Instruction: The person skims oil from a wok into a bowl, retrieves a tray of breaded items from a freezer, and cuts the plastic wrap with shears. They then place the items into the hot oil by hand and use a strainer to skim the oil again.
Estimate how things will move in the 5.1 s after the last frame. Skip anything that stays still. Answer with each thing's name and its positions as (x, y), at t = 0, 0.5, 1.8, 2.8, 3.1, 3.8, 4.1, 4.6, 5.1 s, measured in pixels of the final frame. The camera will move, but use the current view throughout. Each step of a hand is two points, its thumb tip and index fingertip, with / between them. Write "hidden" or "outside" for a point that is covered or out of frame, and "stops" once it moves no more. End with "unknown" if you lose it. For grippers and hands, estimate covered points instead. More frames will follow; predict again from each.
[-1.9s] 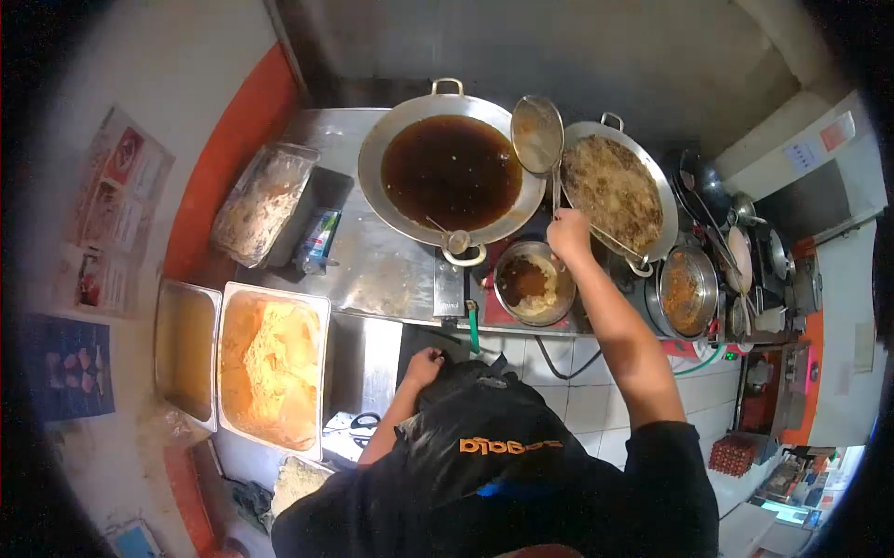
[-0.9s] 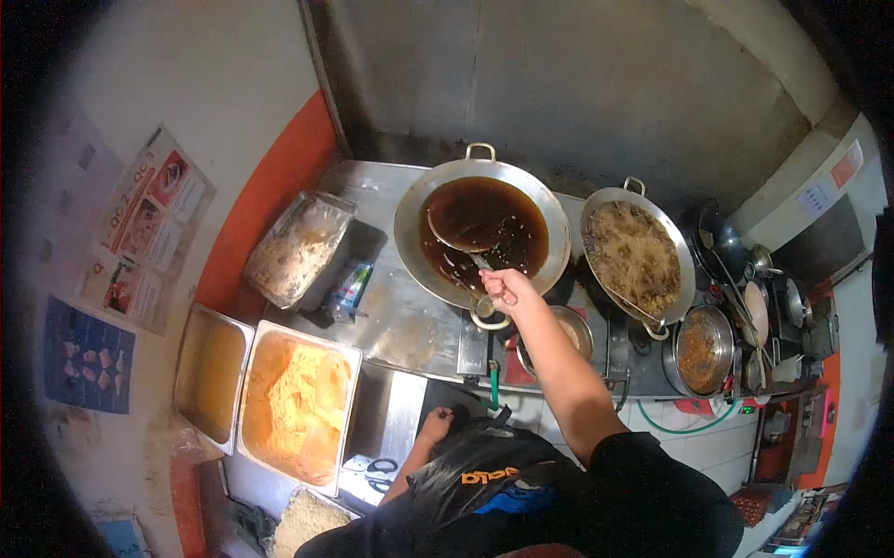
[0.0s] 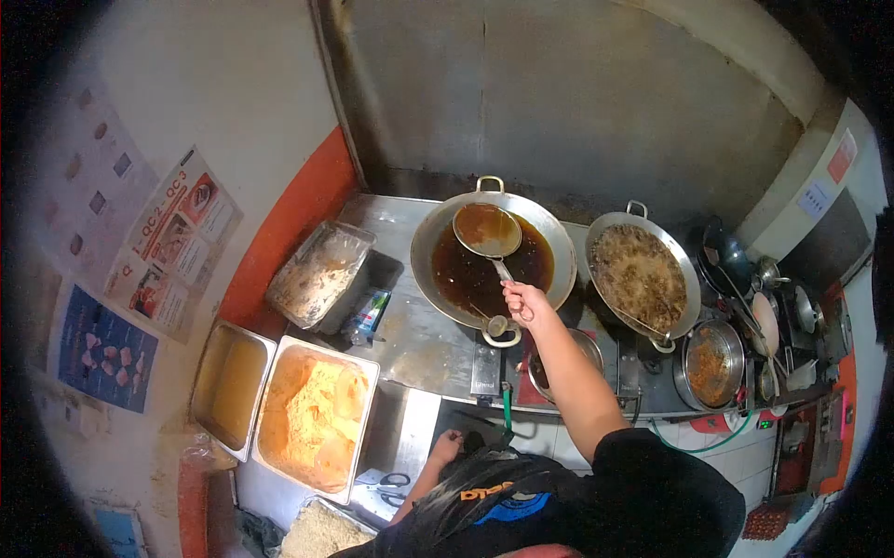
long-handled round mesh strainer: (486, 230) (504, 246) (600, 349) (579, 361) (579, 365) (591, 373) (590, 304) (545, 262) (471, 268)
right hand: (508, 283)/(505, 282) (529, 308)/(527, 308) (608, 464)/(606, 461) (595, 462)/(595, 458) (596, 464)/(597, 461) (605, 466)/(596, 463) (607, 446)/(598, 440) (560, 322)/(559, 329) (510, 309)/(507, 312)

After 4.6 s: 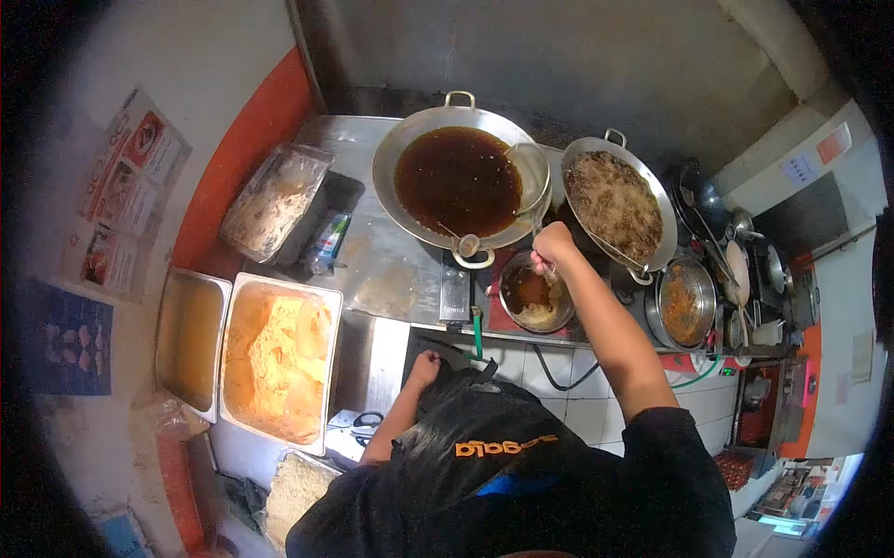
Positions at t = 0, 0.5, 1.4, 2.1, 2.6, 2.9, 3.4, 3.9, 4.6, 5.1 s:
long-handled round mesh strainer: (524, 179) (441, 183) (473, 154) (459, 141) (466, 158) (452, 160) (478, 164) (490, 169) (581, 251) (544, 292)
right hand: (539, 244)/(537, 251) (484, 228)/(480, 231) (482, 202)/(482, 206) (485, 207)/(481, 205) (491, 215)/(488, 217) (496, 216)/(494, 221) (506, 222)/(508, 229) (515, 232)/(516, 236) (586, 386)/(585, 378) (576, 394)/(577, 385)

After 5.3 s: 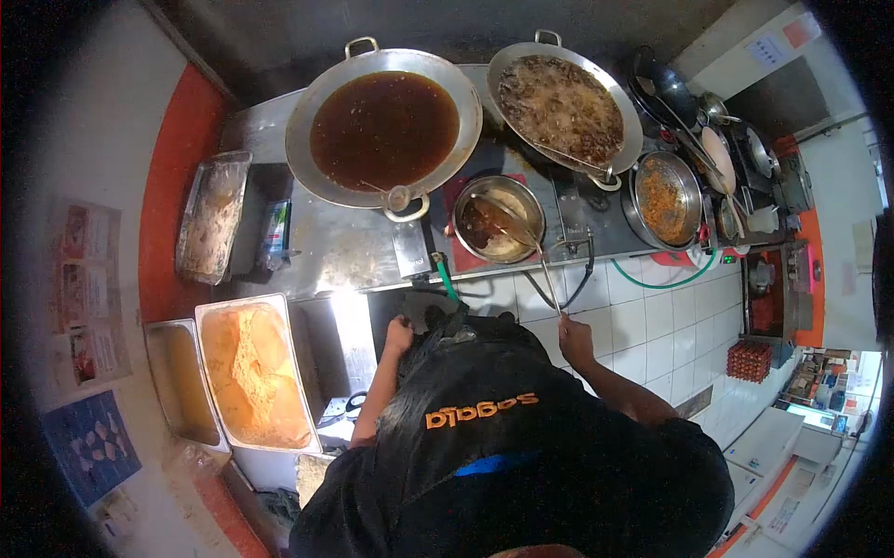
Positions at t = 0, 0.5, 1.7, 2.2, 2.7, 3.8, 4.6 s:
long-handled round mesh strainer: (504, 220) (511, 213) (538, 212) (539, 223) (555, 125) (414, 110) (406, 108)
round stainless steel bowl: (497, 219) (497, 219) (491, 221) (505, 254) (524, 254) (358, 105) (358, 74)
left hand: (411, 323)/(409, 319) (421, 308)/(420, 305) (492, 252)/(484, 247) (488, 285)/(482, 277) (458, 301)/(456, 298) (316, 111)/(310, 118) (331, 77)/(322, 83)
right hand: (560, 324)/(561, 316) (563, 323)/(564, 313) (579, 314)/(570, 308) (621, 326)/(607, 322) (649, 268)/(634, 260) (453, 198)/(448, 197) (446, 191)/(441, 188)

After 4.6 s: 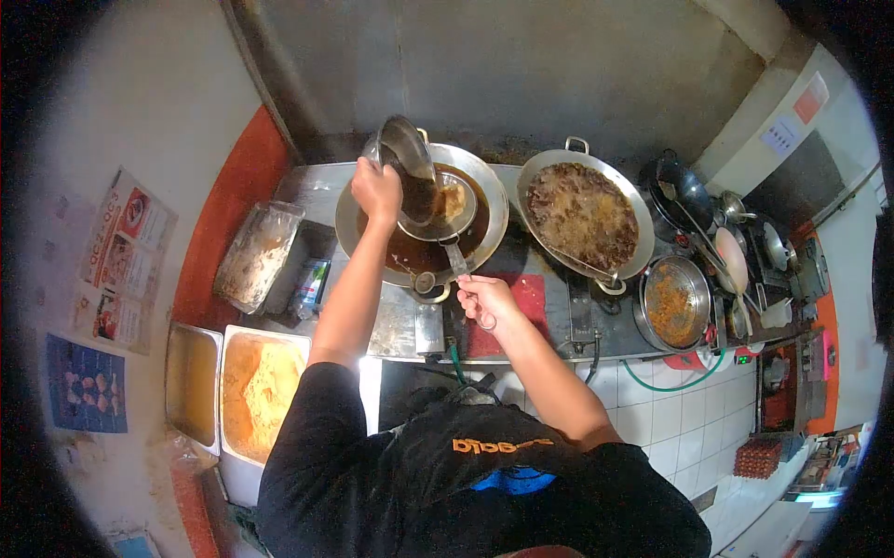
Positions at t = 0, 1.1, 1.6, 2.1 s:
round stainless steel bowl: (405, 170) (383, 176) (376, 195) (425, 326)
left hand: (384, 168)/(376, 171) (354, 196)/(350, 200) (344, 228)/(346, 233) (384, 377)/(378, 378)
right hand: (463, 282)/(459, 279) (471, 280)/(471, 282) (478, 273)/(477, 275) (497, 263)/(496, 267)

